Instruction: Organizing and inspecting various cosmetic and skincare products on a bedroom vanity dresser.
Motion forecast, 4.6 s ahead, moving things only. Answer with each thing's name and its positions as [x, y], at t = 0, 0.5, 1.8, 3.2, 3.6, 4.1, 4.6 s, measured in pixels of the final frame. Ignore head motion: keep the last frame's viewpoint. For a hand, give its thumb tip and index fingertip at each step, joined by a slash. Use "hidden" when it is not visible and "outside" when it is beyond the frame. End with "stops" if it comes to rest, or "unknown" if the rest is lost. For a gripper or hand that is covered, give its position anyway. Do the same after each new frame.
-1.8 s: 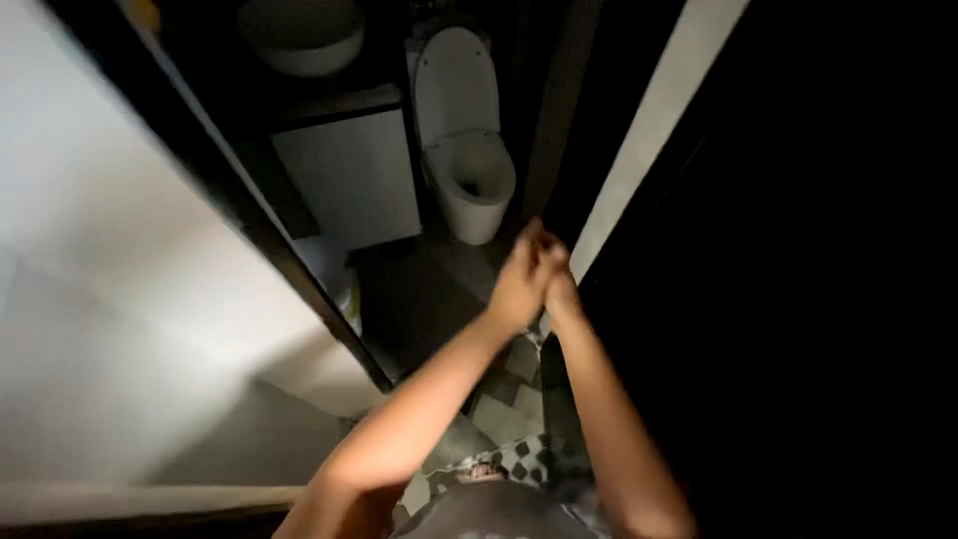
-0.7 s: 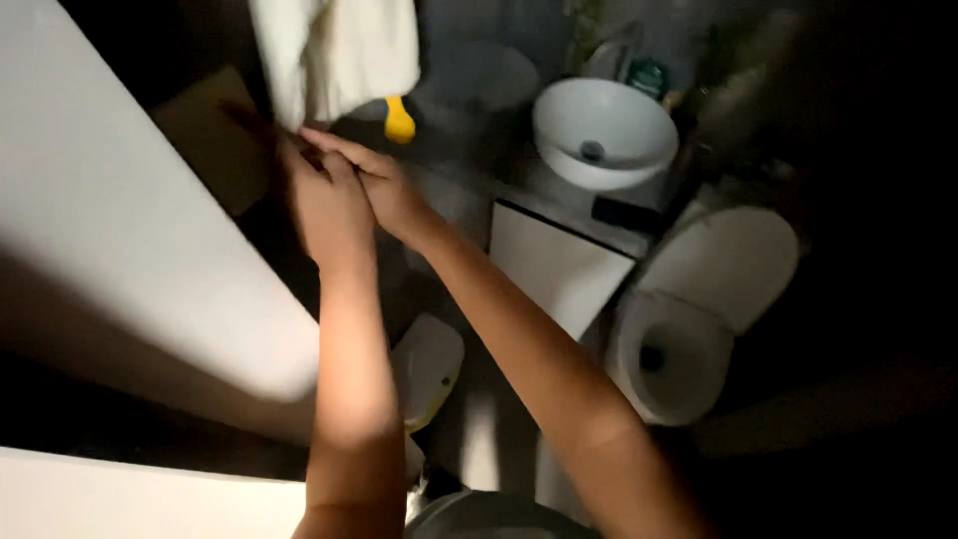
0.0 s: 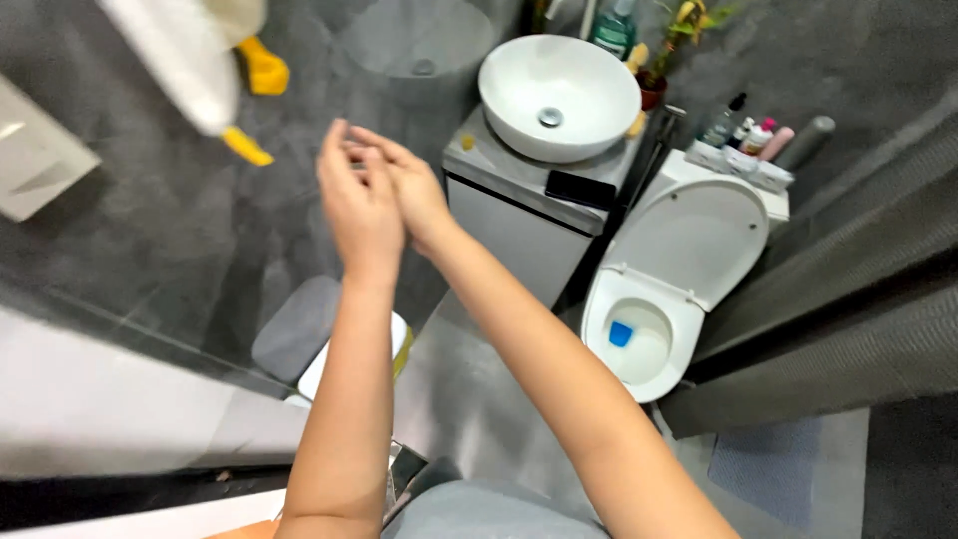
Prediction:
black smartphone: [579, 190] [579, 190] [478, 229] hidden hidden hidden hidden
left hand: [370, 151]/[336, 120] [559, 153]/[553, 154] [448, 221]/[443, 227] [523, 103]/[522, 103] [690, 73]/[695, 80] [729, 100]/[742, 105] [734, 89]/[744, 94]
right hand: [366, 156]/[350, 129] [577, 167]/[582, 154] [505, 213]/[506, 211] [526, 104]/[518, 104] [728, 64]/[721, 67] [747, 84]/[750, 87] [748, 81]/[751, 81]

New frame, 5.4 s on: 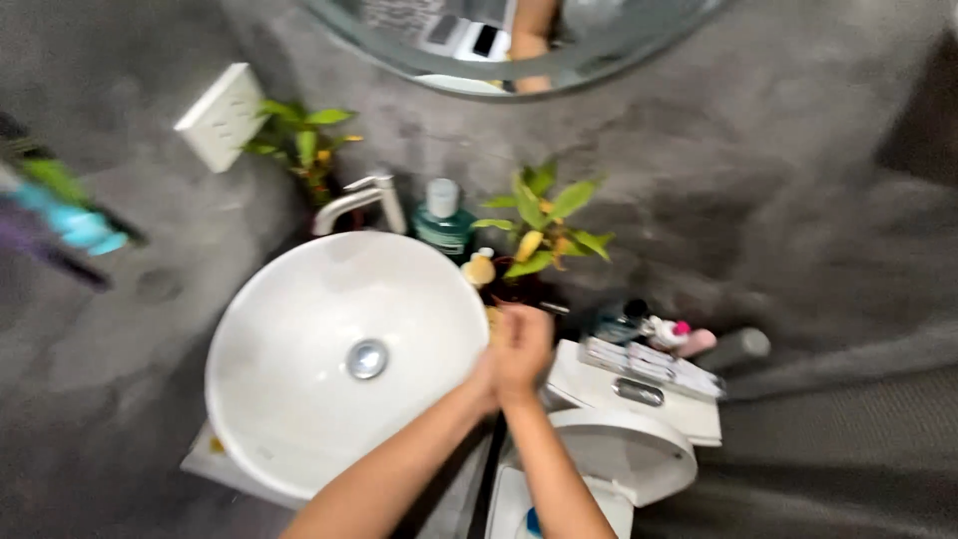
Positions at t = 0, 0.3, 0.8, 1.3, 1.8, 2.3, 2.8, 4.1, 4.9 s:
steel swivel faucet: [364, 198] [364, 198] [364, 198] [364, 198] [364, 198] [355, 202] [282, 192] stops
left hand: [514, 337]/[528, 342] [327, 276]/[342, 285] [294, 232]/[300, 224] [288, 261]/[302, 264] [274, 251]/[294, 248] [350, 263]/[354, 266] [330, 273]/[341, 260] [306, 240]/[319, 268] [303, 254]/[317, 264]
right hand: [505, 314]/[510, 312] [310, 203]/[366, 188] [336, 178]/[353, 177] [307, 266]/[282, 264] [246, 216]/[262, 209] [328, 247]/[328, 248] [356, 272]/[348, 263] [330, 263]/[304, 266] [325, 264]/[313, 284]

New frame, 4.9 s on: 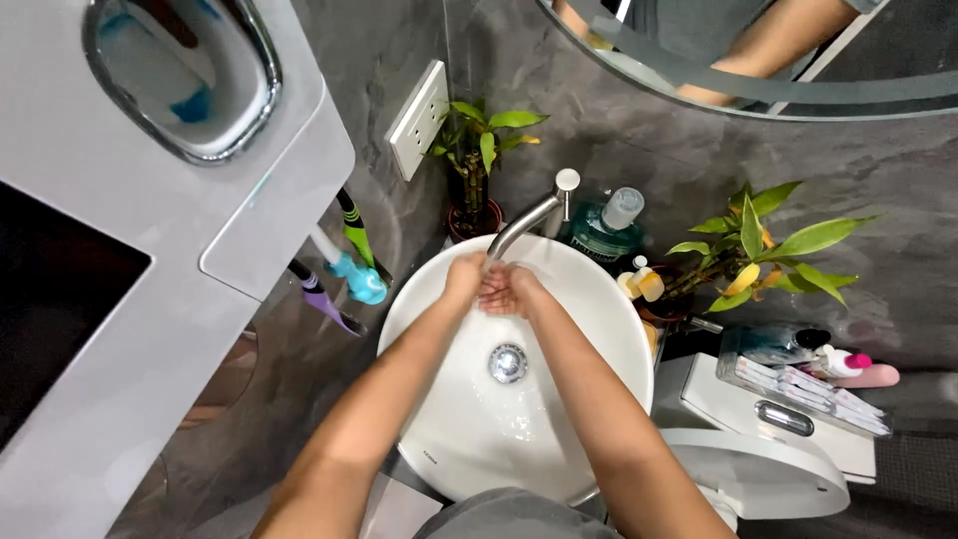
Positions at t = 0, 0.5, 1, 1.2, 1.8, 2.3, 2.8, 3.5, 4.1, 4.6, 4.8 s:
left hand: [483, 254]/[497, 265] [522, 302]/[527, 287] [497, 282]/[491, 289] [468, 264]/[483, 270] [505, 301]/[512, 301] [517, 301]/[505, 295] [536, 346]/[558, 322] [505, 307]/[514, 297] [516, 302]/[523, 303] [509, 304]/[509, 301] [515, 310]/[515, 307]
right hand: [498, 264]/[489, 284] [508, 269]/[502, 277] [516, 269]/[475, 280] [512, 264]/[498, 264] [521, 293]/[503, 293] [515, 283]/[494, 281] [504, 285]/[503, 295] [504, 318]/[494, 298] [485, 340]/[491, 303] [482, 328]/[495, 298] [495, 320]/[506, 294]

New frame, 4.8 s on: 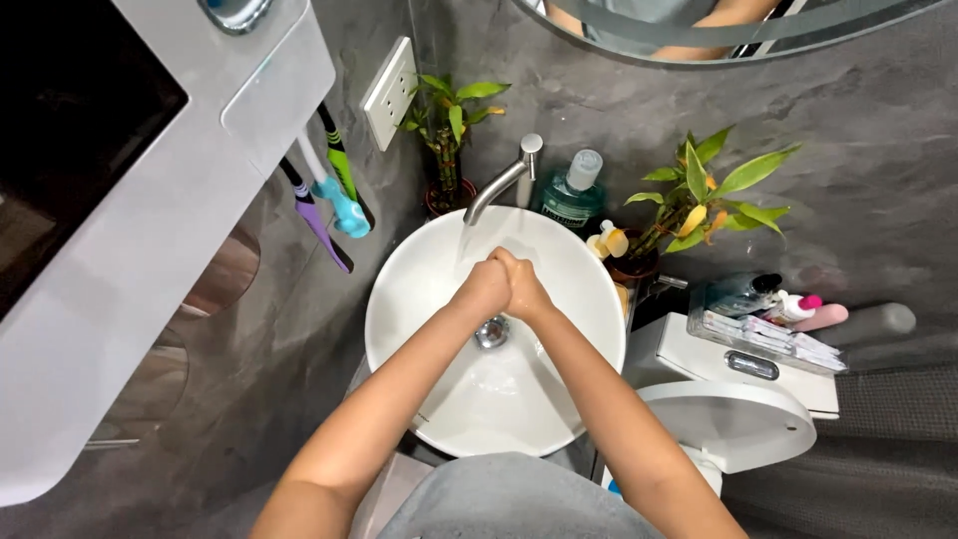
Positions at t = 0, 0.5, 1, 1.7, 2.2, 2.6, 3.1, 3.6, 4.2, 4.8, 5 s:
white toilet lid: [729, 422] [729, 422] [729, 422] [846, 458] outside outside hidden hidden hidden hidden hidden
steel swivel faucet: [503, 180] [527, 169] [505, 180] [505, 180] [505, 180] [505, 180] [505, 180] hidden hidden hidden hidden
left hand: [500, 284]/[500, 282] [552, 184]/[525, 173] [580, 329]/[624, 284] [685, 363]/[692, 349] [755, 432]/[766, 416] [755, 391]/[782, 385] [553, 409]/[574, 382] outside unknown
right hand: [480, 292]/[490, 267] [539, 324]/[553, 302] [576, 326]/[571, 320] [678, 359]/[680, 349] [720, 416]/[719, 412] [720, 385]/[717, 380] [534, 394]/[528, 386] outside unknown

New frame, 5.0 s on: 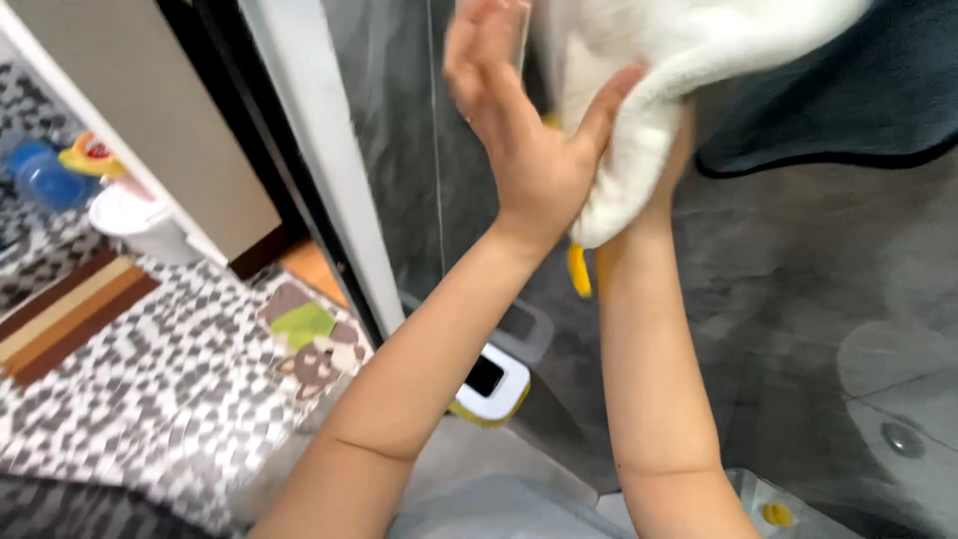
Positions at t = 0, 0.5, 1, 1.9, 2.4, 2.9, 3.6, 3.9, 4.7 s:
black smartphone: [481, 373] [481, 373] [481, 373] [384, 403] [175, 268] [202, 185] [285, 91] [341, 80] outside
white duck-shaped hand towel: [651, 67] [567, 131] [583, 126] hidden hidden hidden hidden hidden hidden
left hand: [618, 66]/[547, 9] [553, 144]/[506, 106] [464, 259]/[466, 254] [295, 388]/[293, 390] [146, 255]/[166, 269] [178, 169]/[195, 185] [278, 83]/[284, 94] [331, 75]/[335, 83] outside/[416, 3]
right hand: [636, 73]/[607, 60] [605, 96]/[592, 71] [536, 245]/[515, 248] [364, 425]/[394, 402] [141, 277]/[187, 261] [182, 184]/[223, 181] [252, 75]/[279, 87] [315, 65]/[340, 77] outside

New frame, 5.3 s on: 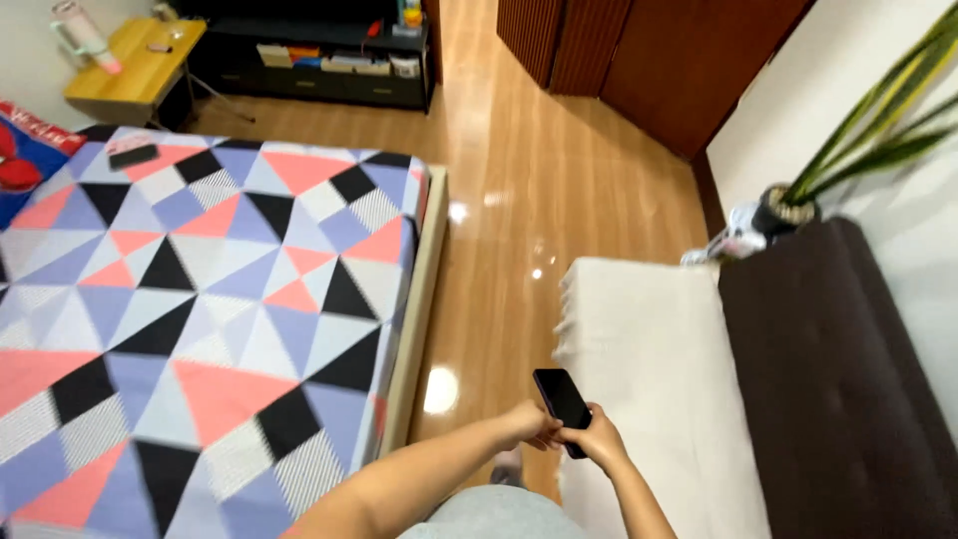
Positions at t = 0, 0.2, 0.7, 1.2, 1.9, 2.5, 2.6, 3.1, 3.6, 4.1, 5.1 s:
black smartphone: [566, 409] [571, 296] [521, 139] [539, 45] outside outside outside outside outside outside outside
left hand: [559, 421]/[562, 428] [565, 309]/[562, 314] [519, 149]/[518, 153] [534, 43]/[530, 47] outside outside outside outside outside outside outside/[87, 0]
right hand: [559, 433]/[583, 410] [562, 312]/[583, 299] [516, 146]/[535, 136] [533, 59]/[550, 54] outside outside outside outside outside outside outside

